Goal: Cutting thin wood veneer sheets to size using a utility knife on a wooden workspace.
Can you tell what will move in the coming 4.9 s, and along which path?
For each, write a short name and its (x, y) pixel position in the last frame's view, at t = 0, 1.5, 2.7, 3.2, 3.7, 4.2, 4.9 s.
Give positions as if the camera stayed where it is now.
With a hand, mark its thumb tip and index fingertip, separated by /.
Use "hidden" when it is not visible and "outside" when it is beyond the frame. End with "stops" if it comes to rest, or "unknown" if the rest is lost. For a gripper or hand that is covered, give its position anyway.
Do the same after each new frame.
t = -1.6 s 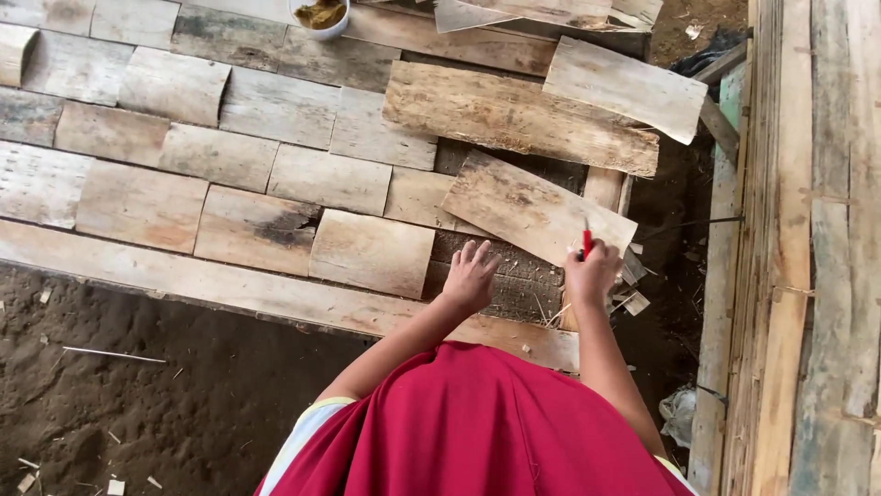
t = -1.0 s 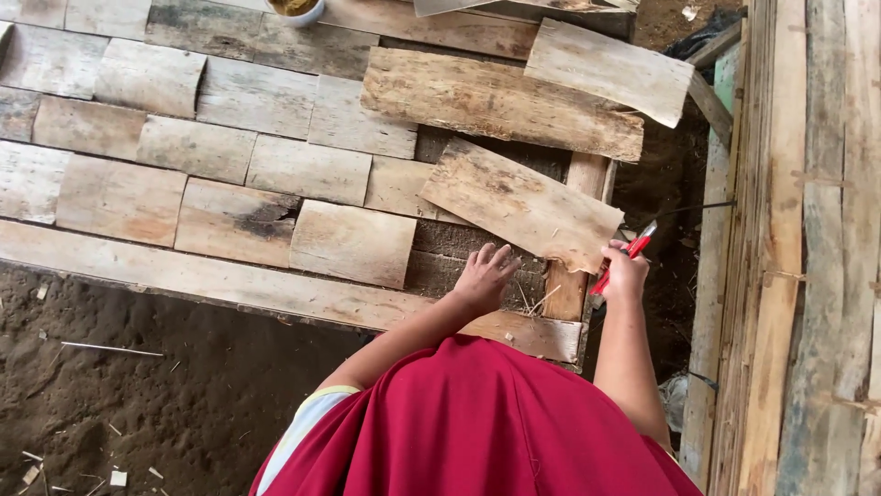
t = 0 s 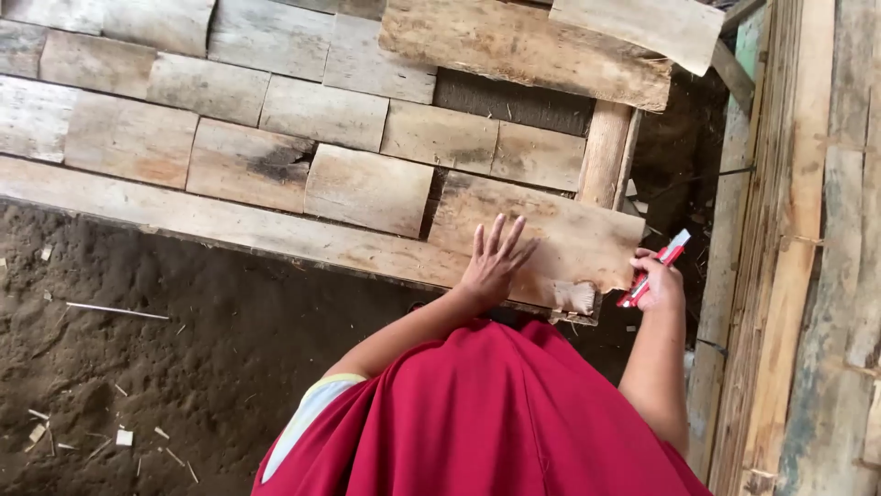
red utility knife: (655, 267) (631, 241) (621, 211) (563, 198) (558, 195) (560, 196) (576, 250)
tan veneer sheet with dark stained end: (534, 240) (515, 220) (500, 224) (494, 243) (490, 248) (490, 246) (496, 250)
left hand: (509, 273)/(536, 240) (513, 259)/(520, 227) (515, 244)/(505, 222) (519, 217)/(506, 185) (507, 205)/(495, 174) (506, 204)/(495, 173) (539, 289)/(543, 246)
right hand: (638, 261)/(643, 251) (608, 241)/(611, 231) (605, 219)/(621, 207) (557, 215)/(567, 204) (550, 212)/(559, 205) (551, 209)/(561, 200) (566, 259)/(577, 257)

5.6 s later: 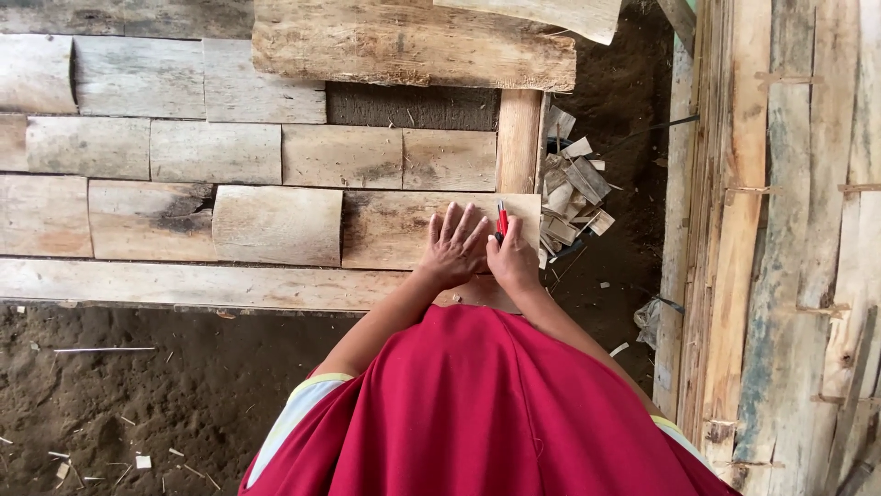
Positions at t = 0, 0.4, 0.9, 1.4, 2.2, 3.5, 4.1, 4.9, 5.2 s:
red utility knife: (502, 222) (497, 223) (496, 221) (493, 221) (492, 245) (499, 220) (492, 221) (495, 263) (497, 274)
right hand: (490, 239)/(504, 223) (488, 238)/(500, 213) (487, 237)/(501, 208) (486, 238)/(500, 212) (486, 266)/(501, 240) (491, 239)/(503, 206) (486, 237)/(497, 208) (491, 283)/(501, 254) (491, 301)/(501, 269)

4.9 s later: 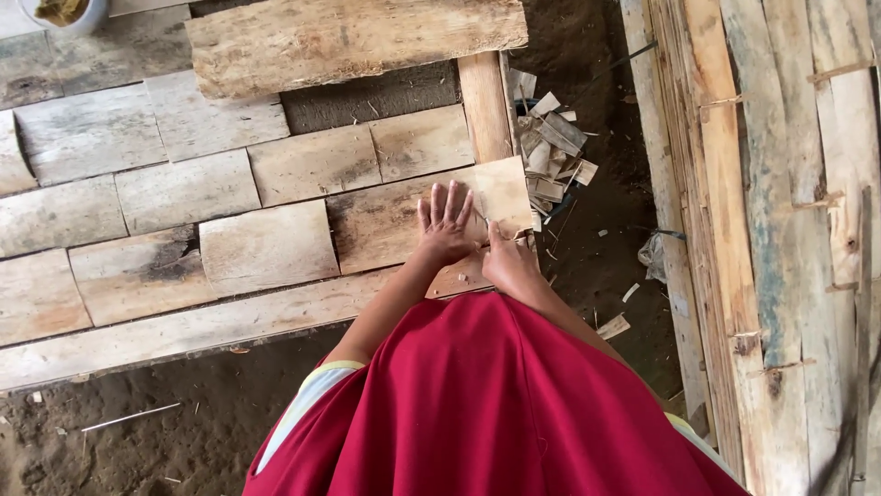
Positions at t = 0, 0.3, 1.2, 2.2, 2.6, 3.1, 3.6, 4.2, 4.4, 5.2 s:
red utility knife: (489, 234) (494, 245) (480, 192) (486, 221) (492, 246) (529, 233) (540, 203) (548, 208) (558, 206) (576, 193)
small pale veneer offcut: hidden hidden hidden hidden hidden (504, 201) (503, 200) (511, 202) (525, 198) (597, 165)
right hand: (489, 255)/(493, 225) (493, 273)/(497, 239) (475, 210)/(481, 178) (486, 245)/(492, 215) (495, 275)/(497, 239) (521, 252)/(528, 241) (522, 222)/(533, 224) (531, 226)/(539, 228) (545, 222)/(563, 211) (557, 197)/(572, 202)

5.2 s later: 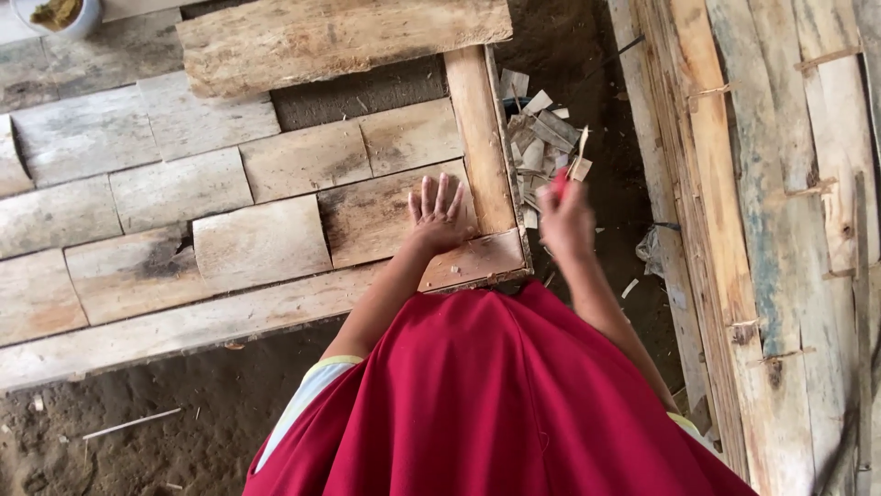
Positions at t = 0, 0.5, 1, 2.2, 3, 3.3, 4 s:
red utility knife: (560, 183) (480, 201) (480, 204) (480, 207) (492, 237) (480, 208) (496, 216)
small pale veneer offcut: (580, 154) (560, 230) stops
right hand: (541, 187)/(557, 193) (472, 214)/(488, 209) (474, 218)/(491, 206) (472, 224)/(491, 206) (482, 249)/(498, 248) (473, 224)/(492, 211) (492, 231)/(501, 211)

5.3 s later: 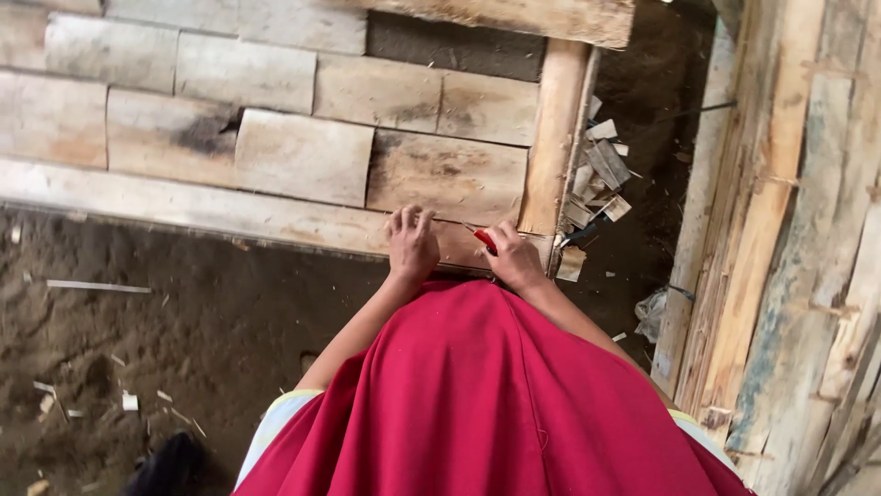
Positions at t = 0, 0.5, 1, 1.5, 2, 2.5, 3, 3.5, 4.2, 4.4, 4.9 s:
red utility knife: (483, 238) (466, 238) (391, 213) (378, 203) (384, 198) (373, 181) (376, 174) (377, 172) (447, 159) (485, 142) (543, 74)
left hand: (431, 236)/(435, 213) (413, 236)/(409, 226) (335, 216)/(332, 199) (316, 198)/(307, 171) (306, 202)/(302, 184) (337, 183)/(330, 151) (341, 184)/(336, 149) (346, 178)/(340, 152) (393, 160)/(406, 147) (433, 150)/(442, 143) (465, 81)/(457, 80)
right hand: (483, 252)/(486, 236) (470, 248)/(476, 241) (393, 227)/(393, 209) (378, 222)/(379, 196) (384, 213)/(387, 197) (375, 192)/(369, 165) (379, 187)/(372, 161) (380, 184)/(375, 161) (440, 169)/(448, 160) (477, 150)/(484, 146) (518, 72)/(526, 66)

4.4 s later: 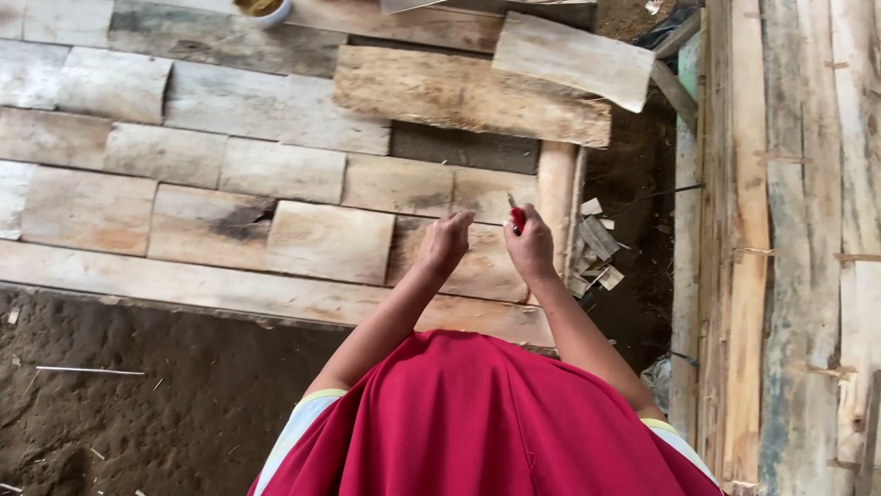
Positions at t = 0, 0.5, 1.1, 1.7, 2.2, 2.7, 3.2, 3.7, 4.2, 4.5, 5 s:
red utility knife: (516, 216) (559, 159) (560, 110) (598, 108) (635, 152) (588, 180) (629, 215) (702, 241) (682, 196) (677, 175) (592, 149)
long rough brown veneer sheet: (471, 96) (471, 96) (471, 96) (417, 100) (374, 113) (492, 116) (546, 132) (646, 177) (621, 117) (604, 102) (483, 90)
pale whitish veneer sheet: (573, 61) (573, 61) (551, 49) (560, 34) (552, 162) (521, 203) (551, 159) (654, 169) (628, 149) (615, 131) (524, 129)
left hand: (465, 223)/(474, 217) (490, 164)/(478, 162) (457, 140)/(449, 161) (445, 145)/(447, 152) (410, 180)/(410, 171) (499, 200)/(477, 180) (485, 193)/(473, 173) (519, 226)/(520, 203) (567, 261)/(548, 231) (557, 229)/(546, 212) (508, 190)/(490, 183)
right hand: (509, 223)/(515, 219) (537, 157)/(544, 152) (554, 87)/(562, 90) (581, 87)/(598, 92) (600, 171)/(618, 132) (558, 201)/(576, 173) (580, 238)/(608, 211) (653, 241)/(687, 226) (650, 213)/(674, 188) (634, 196)/(656, 169) (568, 181)/(574, 148)

